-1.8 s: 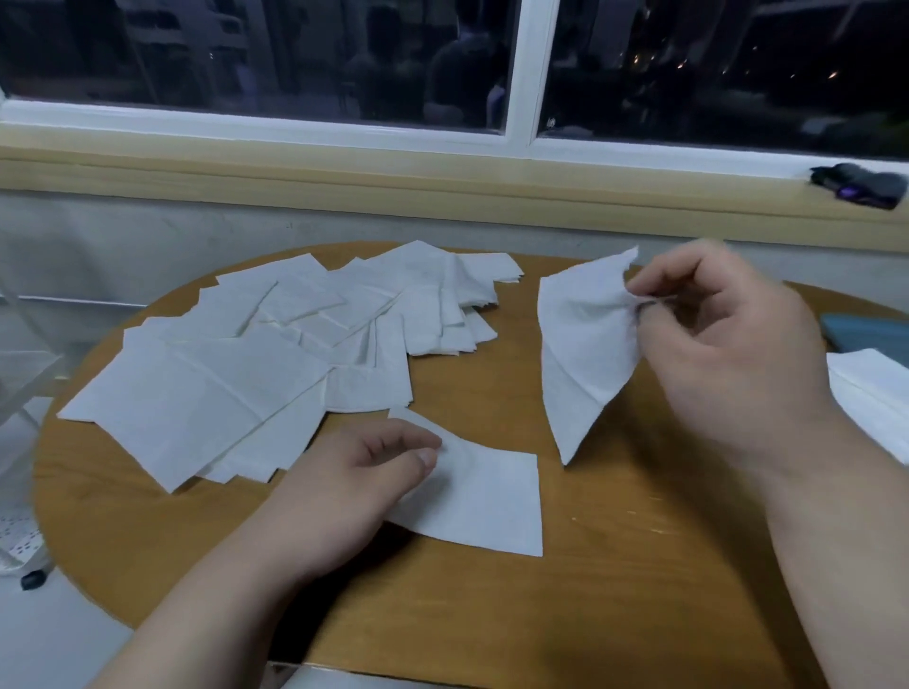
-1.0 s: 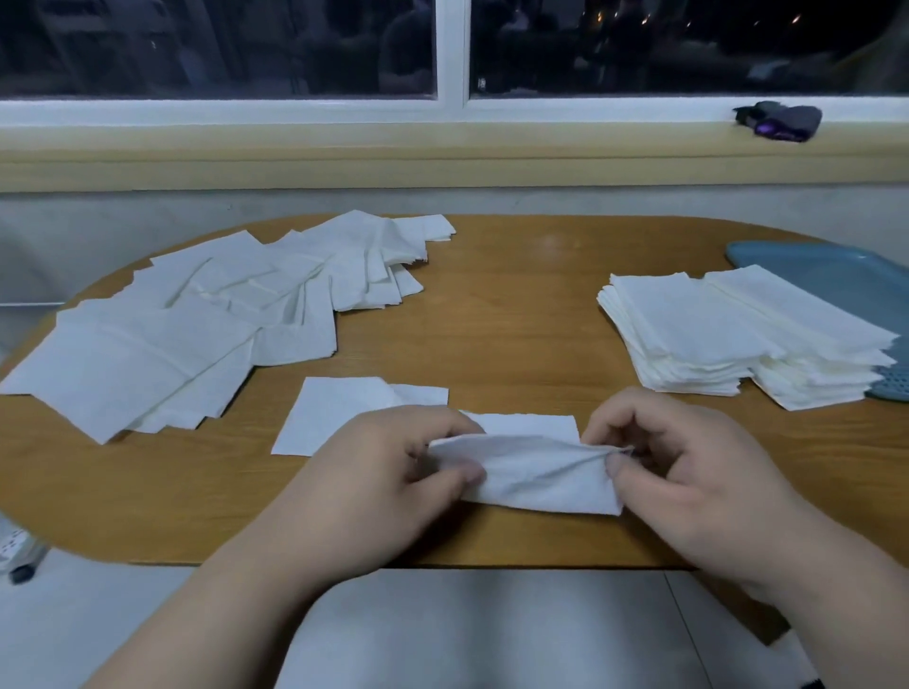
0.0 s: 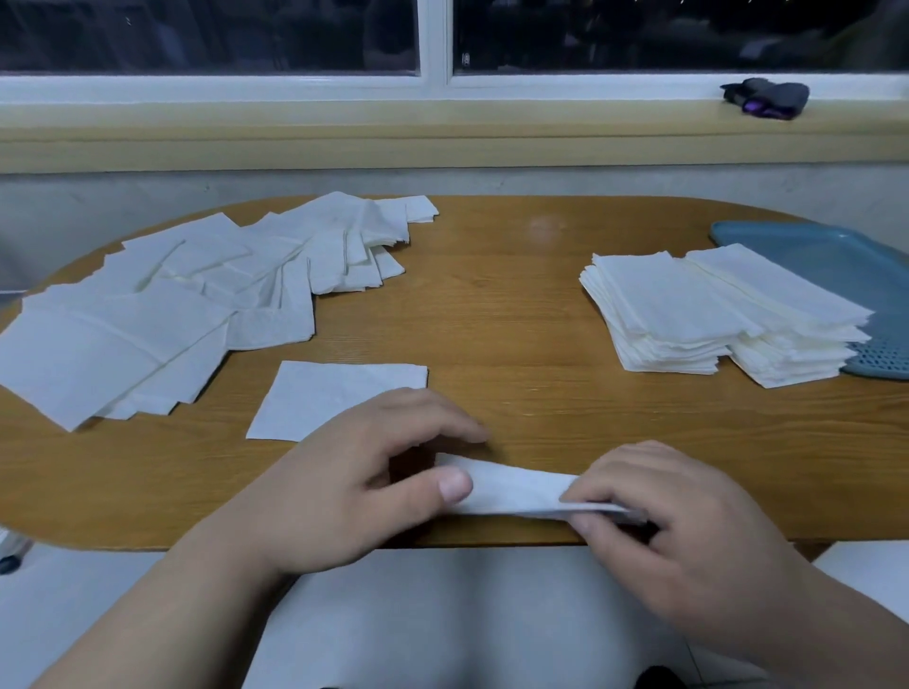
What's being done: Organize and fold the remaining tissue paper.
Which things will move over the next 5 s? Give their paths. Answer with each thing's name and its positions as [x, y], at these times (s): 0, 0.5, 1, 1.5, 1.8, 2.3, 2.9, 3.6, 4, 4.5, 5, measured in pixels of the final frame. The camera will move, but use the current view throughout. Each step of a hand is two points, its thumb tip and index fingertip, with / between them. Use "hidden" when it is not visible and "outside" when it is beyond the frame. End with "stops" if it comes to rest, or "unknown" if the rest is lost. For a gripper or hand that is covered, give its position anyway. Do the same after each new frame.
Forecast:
white tissue: [523, 492] [345, 405] [332, 401] [314, 376] [309, 349] [249, 377] [211, 384] [220, 384] stops
white tissue: hidden hidden hidden hidden hidden [258, 296] [258, 301] [268, 298] [276, 293] [274, 265] [278, 249]
left hand: [468, 472]/[490, 442] [310, 376]/[320, 372] [307, 380]/[288, 326] [274, 356]/[253, 359] [258, 374]/[302, 354] [247, 390]/[265, 383] [221, 394]/[242, 362] [220, 394]/[251, 360] [221, 393]/[251, 363] [223, 387]/[251, 358] [204, 385]/[242, 363]
right hand: [572, 508]/[576, 528] [403, 374]/[400, 382] [382, 373]/[389, 357] [375, 354]/[353, 342] [380, 332]/[349, 309] [345, 311]/[337, 307] [306, 319]/[320, 324] [311, 318]/[324, 322] [318, 302]/[343, 315] [326, 278]/[322, 288] [339, 255]/[338, 217]

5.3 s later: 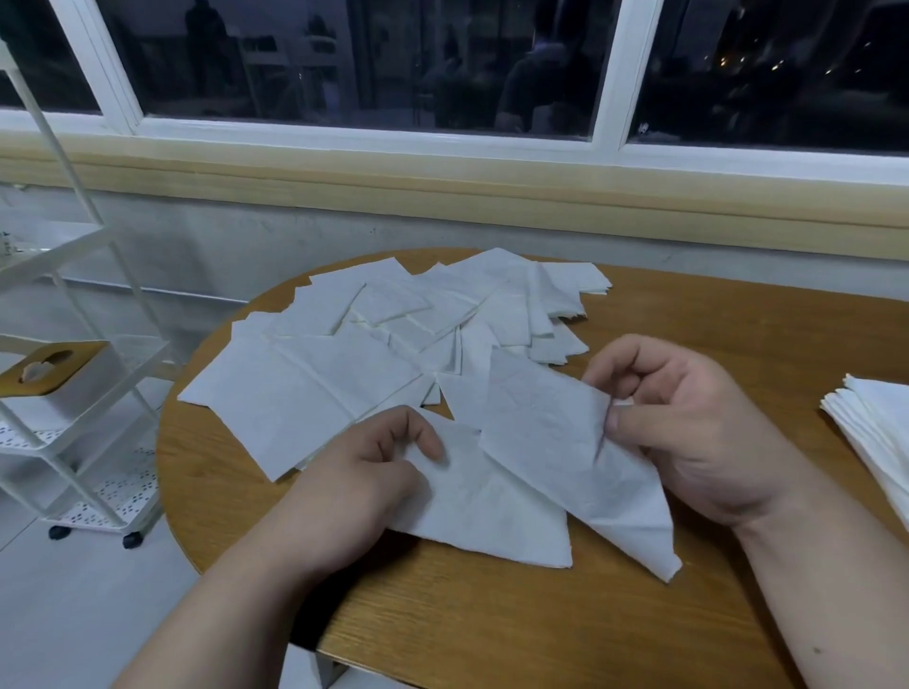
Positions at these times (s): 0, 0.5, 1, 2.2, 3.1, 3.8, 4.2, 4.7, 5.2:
white tissue: [476, 500] [530, 521] [682, 654] [682, 654] hidden hidden hidden hidden hidden
white tissue: [571, 452] [708, 635] outside outside [507, 524] [511, 471] [497, 482] [498, 495] [514, 496]
white tissue: [469, 372] [469, 372] [469, 372] [469, 372] [469, 372] [469, 372] [469, 372] [484, 380] [491, 381]
left hand: [415, 482]/[438, 462] [448, 493]/[498, 495] outside/[652, 560] outside [464, 479]/[432, 415] [466, 491]/[475, 432] [459, 491]/[485, 472] [440, 493]/[483, 460] [438, 500]/[484, 476]
right hand: [600, 431]/[593, 393] [766, 646]/[714, 633] outside outside [544, 478]/[536, 460] [542, 449]/[515, 425] [520, 459]/[498, 433] [514, 390]/[528, 397] [530, 391]/[532, 398]

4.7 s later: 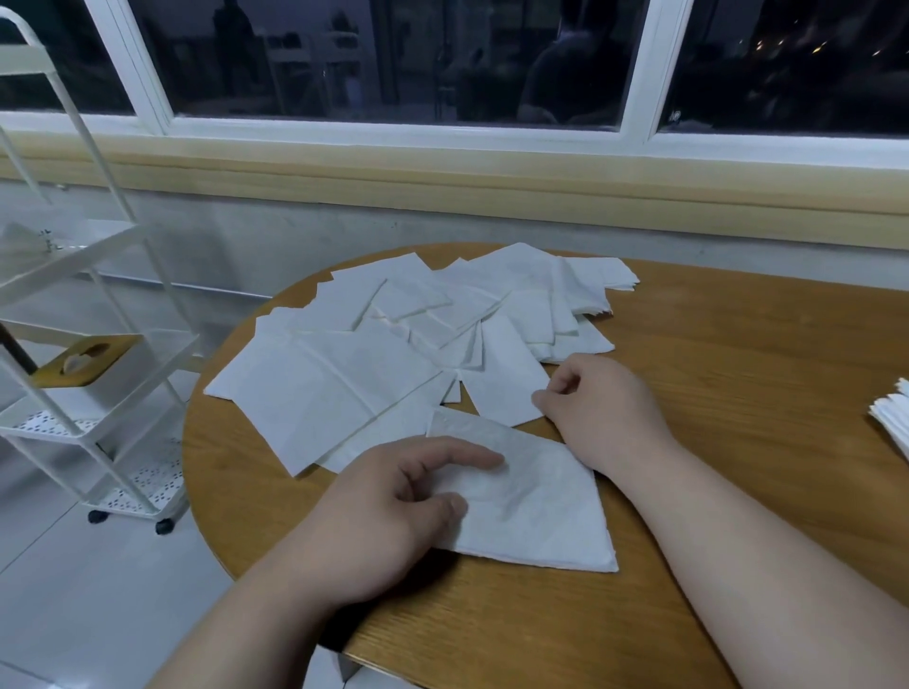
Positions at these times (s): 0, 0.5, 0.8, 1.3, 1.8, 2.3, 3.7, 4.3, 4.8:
white tissue: [518, 497] [529, 498] [525, 493] [509, 528] hidden hidden hidden hidden hidden
white tissue: [504, 376] [510, 378] [562, 346] [521, 449] [512, 477] [521, 486] [524, 483] [544, 501] [544, 502]
white tissue: hidden hidden hidden hidden [520, 324] [520, 324] [550, 339] [692, 454] [670, 398]
left hand: [459, 492]/[503, 460] [456, 499]/[504, 476] [468, 500]/[505, 448] [437, 402]/[444, 368] [432, 440]/[432, 341] [474, 466]/[497, 452] [452, 462]/[493, 443] [469, 480]/[523, 467] [501, 455]/[519, 434]
right hand: [535, 387]/[550, 395] [551, 388]/[553, 396] [621, 353]/[626, 333] [585, 445]/[567, 399] [560, 468]/[539, 430] [563, 462]/[540, 429] [587, 358]/[609, 374] [704, 445]/[717, 426] [724, 406]/[702, 396]

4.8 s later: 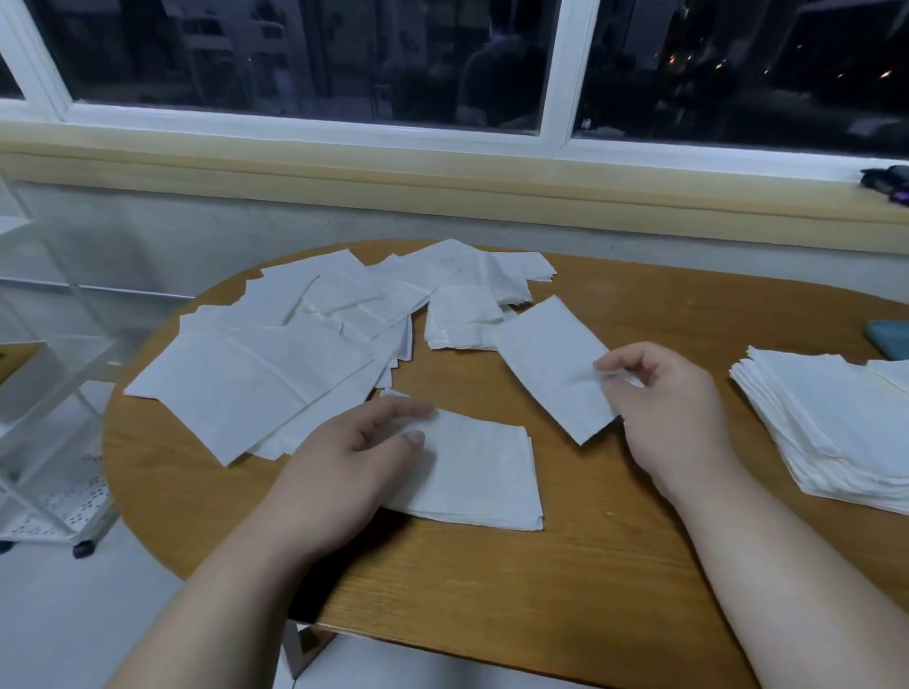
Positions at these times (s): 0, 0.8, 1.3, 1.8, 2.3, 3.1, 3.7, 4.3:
white tissue: [558, 367] [463, 465] [470, 472] [479, 485] [695, 433] [798, 401] [808, 398] [808, 398]
left hand: [423, 428]/[439, 408] [415, 427]/[445, 380] [427, 445]/[457, 426] [436, 469]/[467, 457] [587, 414]/[618, 386] [779, 452]/[807, 450] [549, 372]/[562, 371] [467, 350]/[475, 348]
right hand: [613, 375]/[594, 368] [507, 434]/[482, 433] [512, 440]/[495, 450] [507, 459]/[508, 443] [765, 435]/[743, 401] outside/[880, 387] [565, 351]/[558, 349] [496, 306]/[499, 315]

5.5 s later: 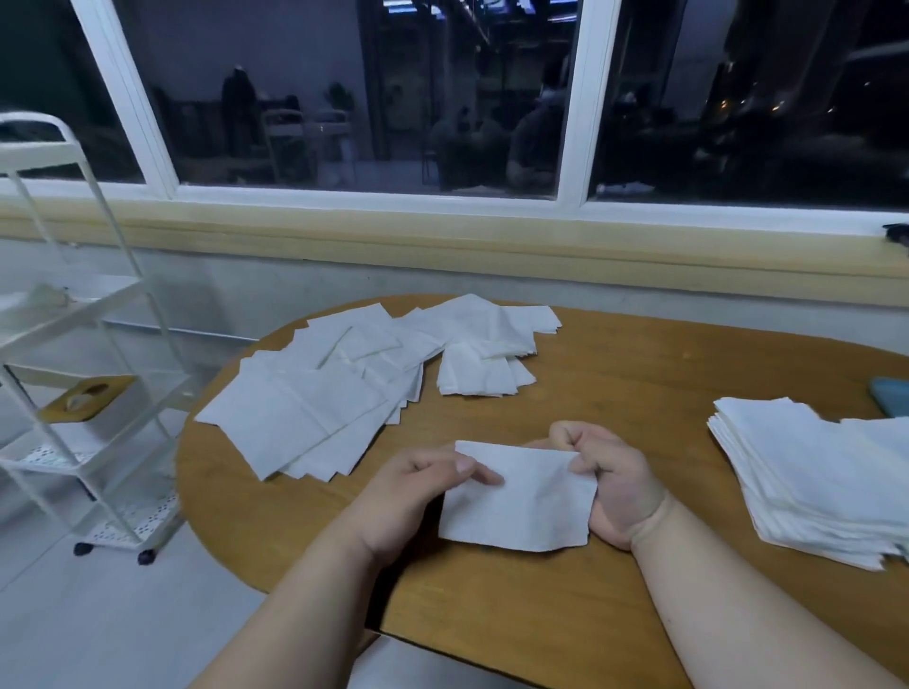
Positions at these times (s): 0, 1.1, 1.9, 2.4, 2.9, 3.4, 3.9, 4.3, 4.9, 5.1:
white tissue: [518, 496] [400, 440] [385, 437] [385, 435] [363, 425] [367, 431] [366, 442] hidden hidden hidden
white tissue: hidden [364, 336] [364, 336] [364, 336] [355, 341] [364, 335] [405, 373] [377, 420] [376, 433] [379, 426]
left hand: [481, 462]/[509, 481] [364, 435]/[395, 422] [350, 425]/[377, 413] [350, 423]/[377, 408] [332, 427]/[361, 418] [332, 436]/[366, 428] [335, 430]/[361, 428] [311, 449]/[323, 441] [351, 438]/[374, 434] [335, 433]/[362, 426]
right hand: [562, 467]/[582, 461] [470, 380]/[463, 376] [448, 335]/[446, 347] [433, 338]/[432, 347] [369, 349]/[367, 349] [401, 316]/[394, 328] [453, 364]/[440, 335] [435, 412]/[418, 399] [432, 420]/[415, 407] [447, 409]/[439, 382]

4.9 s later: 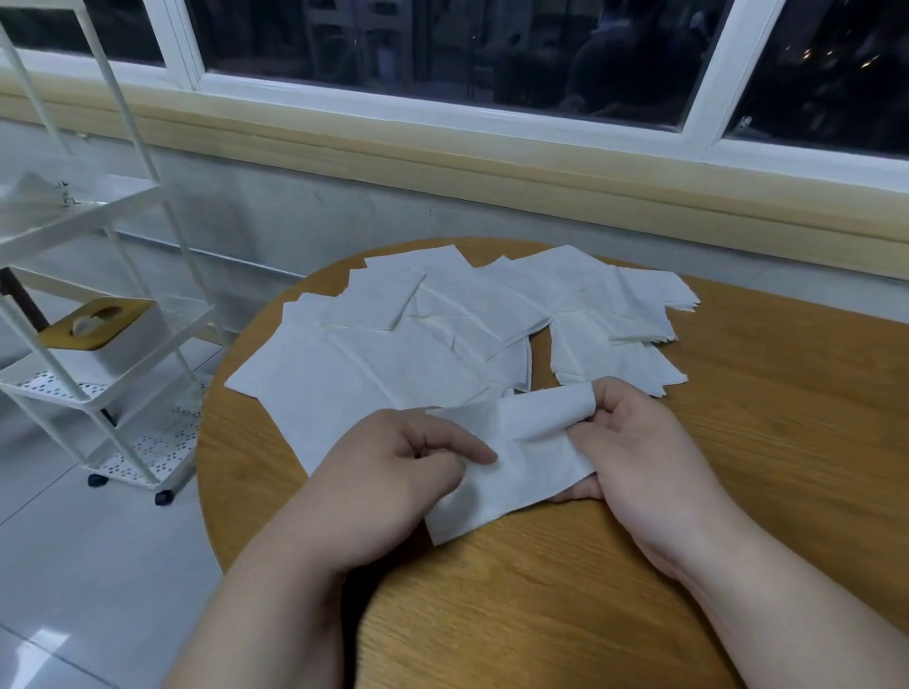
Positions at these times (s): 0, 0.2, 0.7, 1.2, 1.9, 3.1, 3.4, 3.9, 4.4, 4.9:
white tissue: [508, 457] [512, 446] [416, 453] [397, 446] [487, 486] hidden hidden hidden hidden hidden
white tissue: [375, 298] [375, 298] [375, 298] [365, 296] [619, 395] [539, 496] [561, 511] [557, 511] [559, 526] hidden
white tissue: hidden hidden hidden hidden hidden [595, 357] [595, 357] [604, 334] [678, 412] [554, 528]
left hand: [468, 460]/[508, 461] [436, 443]/[486, 443] [349, 467]/[406, 476] [343, 456]/[393, 459] [427, 478]/[474, 489] [460, 481]/[513, 472] [482, 492]/[540, 473] [488, 467]/[525, 475] [500, 482]/[539, 486] [476, 536]/[434, 564]
right hand: [569, 431]/[545, 410] [592, 418]/[587, 379] [399, 319]/[395, 303] [398, 296]/[391, 309] [639, 341]/[667, 291] [623, 404]/[622, 381] [601, 394]/[606, 364] [644, 356]/[630, 353] [768, 337]/[763, 333] [633, 439]/[621, 440]

